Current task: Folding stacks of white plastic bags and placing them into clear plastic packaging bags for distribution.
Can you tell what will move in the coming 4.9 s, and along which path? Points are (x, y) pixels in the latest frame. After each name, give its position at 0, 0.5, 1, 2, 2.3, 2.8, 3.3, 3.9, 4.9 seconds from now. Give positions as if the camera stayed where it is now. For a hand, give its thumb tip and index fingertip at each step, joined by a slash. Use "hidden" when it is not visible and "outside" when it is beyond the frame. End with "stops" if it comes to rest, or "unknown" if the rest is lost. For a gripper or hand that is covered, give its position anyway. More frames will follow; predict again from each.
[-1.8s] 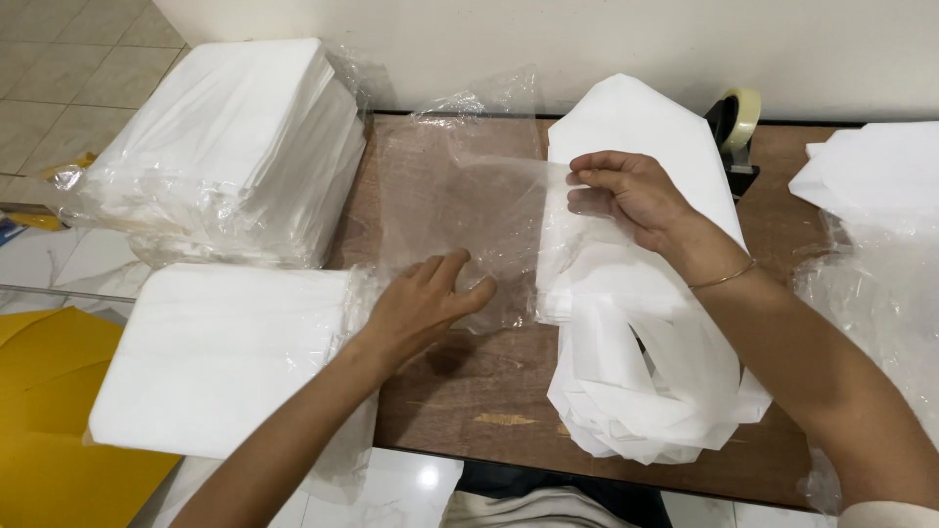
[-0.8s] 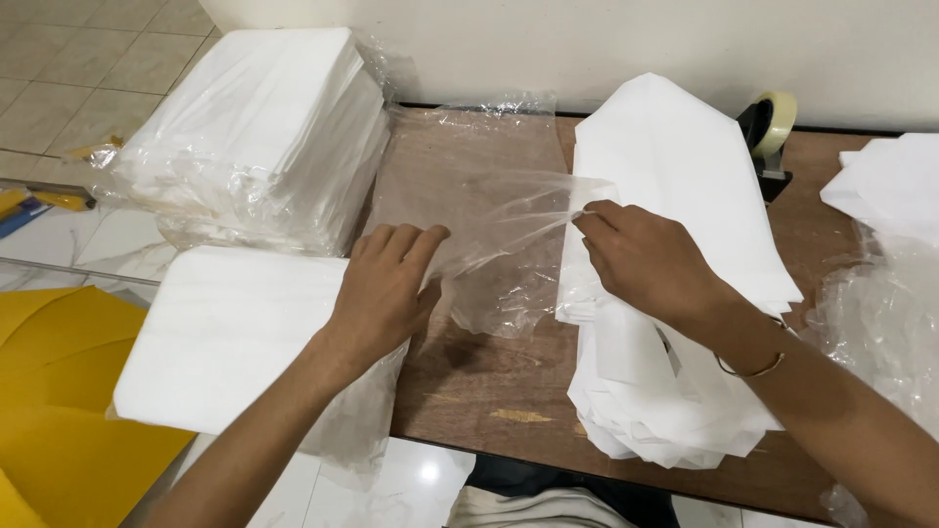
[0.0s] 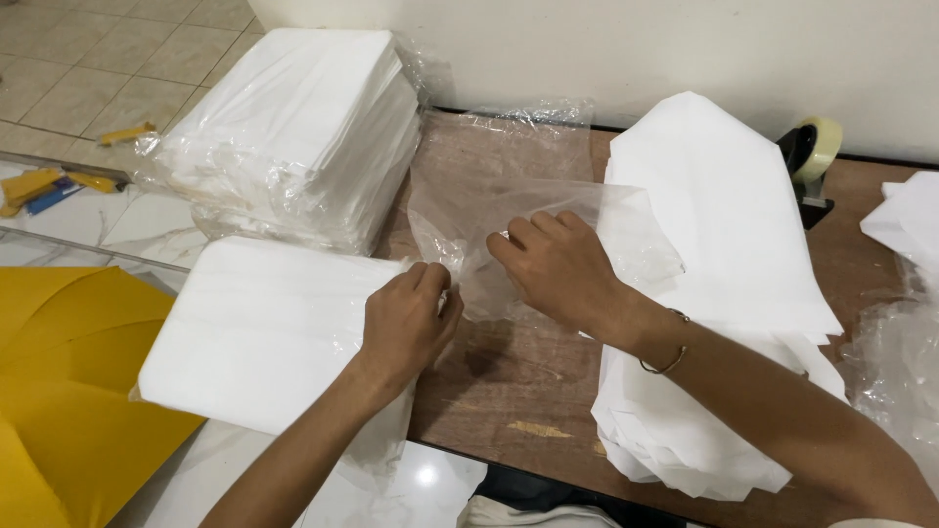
left hand: (451, 293)/(443, 290) (434, 293)/(436, 290) (465, 305)/(483, 234) (474, 279)/(472, 284) (470, 275)/(469, 280) (442, 288)/(428, 288) (455, 325)/(459, 332) (459, 308)/(475, 303) (463, 301)/(468, 293)
right hand: (504, 253)/(499, 246) (496, 246)/(505, 259) (500, 248)/(508, 256) (499, 257)/(498, 261) (501, 263)/(503, 269) (525, 233)/(525, 229) (529, 175)/(525, 169) (537, 243)/(526, 233) (487, 294)/(474, 275)

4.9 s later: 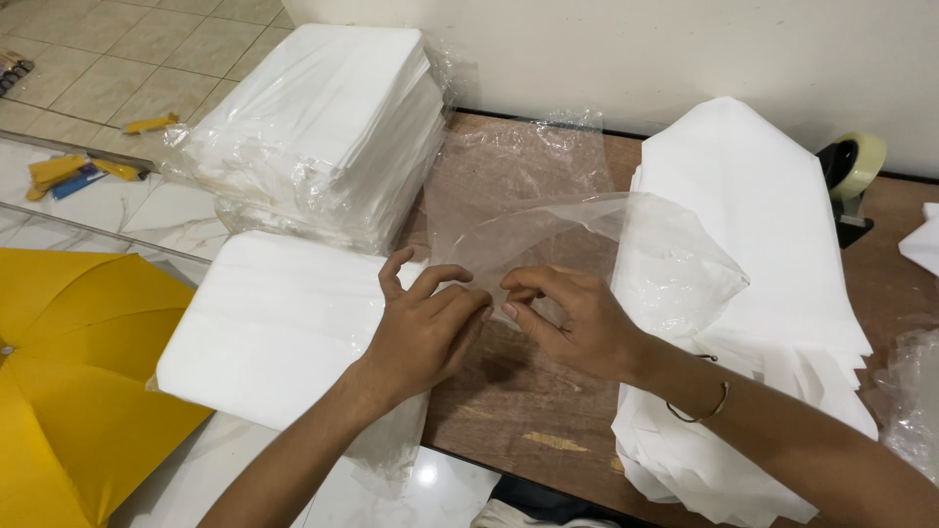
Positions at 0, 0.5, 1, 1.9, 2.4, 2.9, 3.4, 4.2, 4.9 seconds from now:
left hand: (486, 310)/(490, 302) (484, 317)/(494, 316) (480, 322)/(482, 322) (468, 318)/(471, 315) (503, 312)/(504, 311) (510, 328)/(517, 318) (506, 315)/(508, 312) (501, 337)/(478, 324) (540, 325)/(539, 321)
right hand: (512, 305)/(499, 285) (505, 304)/(491, 280) (499, 340)/(490, 304) (545, 329)/(526, 292) (537, 325)/(524, 283) (531, 319)/(521, 280) (531, 348)/(520, 319) (577, 329)/(554, 299) (588, 313)/(574, 303)

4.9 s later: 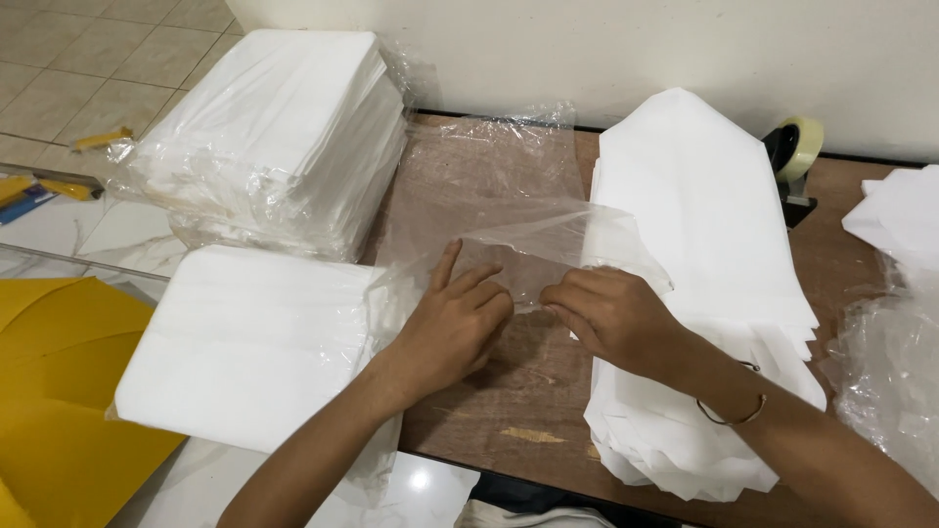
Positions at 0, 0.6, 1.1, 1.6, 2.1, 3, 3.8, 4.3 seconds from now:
clear plastic packaging bag: (487, 217) (493, 213) (502, 214) (497, 217) (494, 229) (504, 234) (490, 242) (485, 190)
left hand: (504, 321)/(503, 317) (520, 337)/(520, 335) (527, 320)/(542, 317) (462, 264)/(465, 271) (476, 321)/(471, 245) (501, 292)/(507, 278) (572, 334)/(576, 342) (569, 355)/(566, 339)
right hand: (550, 306)/(536, 297) (605, 284)/(585, 235) (596, 320)/(585, 285) (613, 309)/(621, 307) (577, 357)/(560, 302) (537, 301)/(544, 226) (463, 178)/(486, 119) (530, 138)/(469, 135)

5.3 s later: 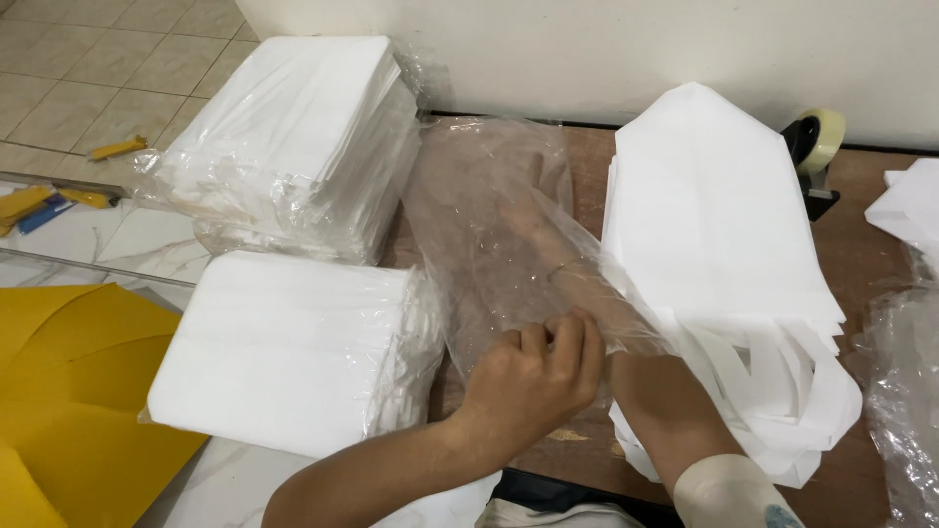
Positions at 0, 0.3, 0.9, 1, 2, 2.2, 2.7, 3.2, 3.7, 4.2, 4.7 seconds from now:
clear plastic packaging bag: (506, 242) (518, 238) (504, 236) (504, 237) (508, 232) (511, 227) (549, 236) (530, 226) (512, 232) (525, 244) (561, 248)
left hand: (565, 321)/(567, 321) (554, 327)/(561, 333) (527, 325)/(533, 314) (527, 326)/(532, 312) (507, 284)/(521, 282) (515, 252)/(530, 243) (495, 130)/(509, 115) (533, 243)/(544, 240) (477, 321)/(529, 288) (444, 353)/(499, 299) (720, 251)/(738, 191)
right hand: (491, 184)/(499, 182) (490, 206)/(510, 163) (482, 273)/(472, 236) (483, 272)/(474, 235) (479, 243)/(478, 206) (484, 244)/(487, 219) (495, 240)/(519, 238) (494, 264)/(508, 249) (479, 365)/(463, 334) (620, 452)/(569, 398) (819, 245)/(835, 221)

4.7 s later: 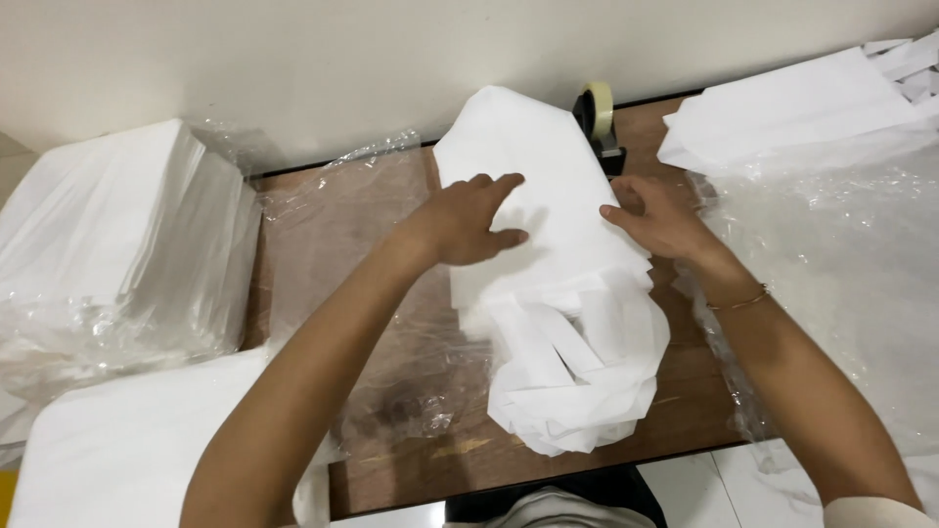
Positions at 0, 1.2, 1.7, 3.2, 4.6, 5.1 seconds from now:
clear plastic packaging bag: (367, 286) (367, 286) (367, 286) (367, 286) (354, 315) (357, 314)
bunch of white tote bags: (536, 213) (558, 161) (550, 145) (579, 115) (642, 314) hidden
left hand: (510, 241)/(512, 182) (553, 238)/(521, 166) (482, 214)/(500, 169) (511, 176)/(523, 171) (341, 368)/(369, 354) (332, 236)/(340, 239)
right hand: (595, 207)/(609, 181) (639, 138)/(644, 134) (628, 132)/(634, 138) (639, 201)/(677, 161) (759, 391)/(759, 348) unknown

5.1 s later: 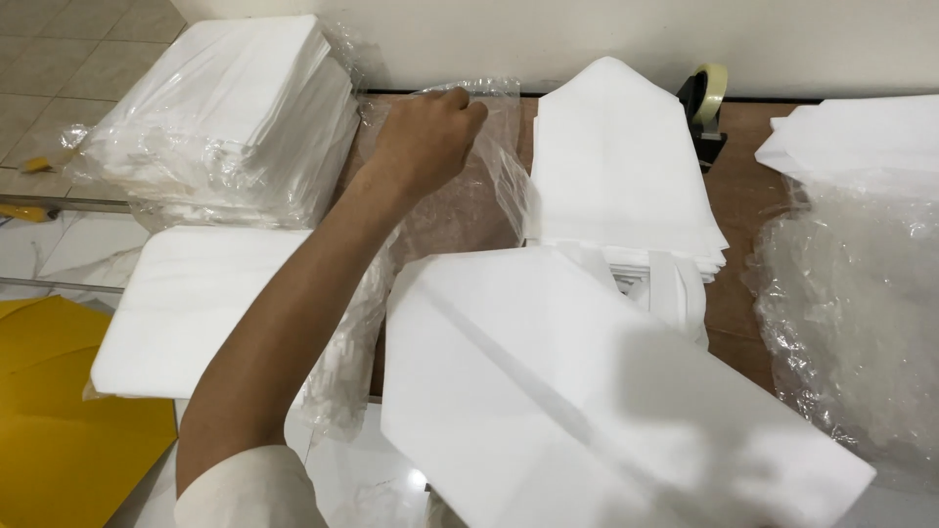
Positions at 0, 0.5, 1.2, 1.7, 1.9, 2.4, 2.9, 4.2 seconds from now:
clear plastic packaging bag: (448, 213) (436, 177) (440, 203) (439, 199) (444, 203) (458, 205) (465, 197) (484, 165)
bunch of white tote bags: hidden hidden (441, 181) (445, 186) (448, 186) (455, 188) stops
left hand: (453, 128)/(459, 133) (499, 205)/(509, 204) (489, 249)/(495, 240) (467, 275)/(483, 260) (479, 281)/(490, 264) (476, 294)/(493, 264) (495, 316)/(504, 251) (601, 105)/(563, 83)

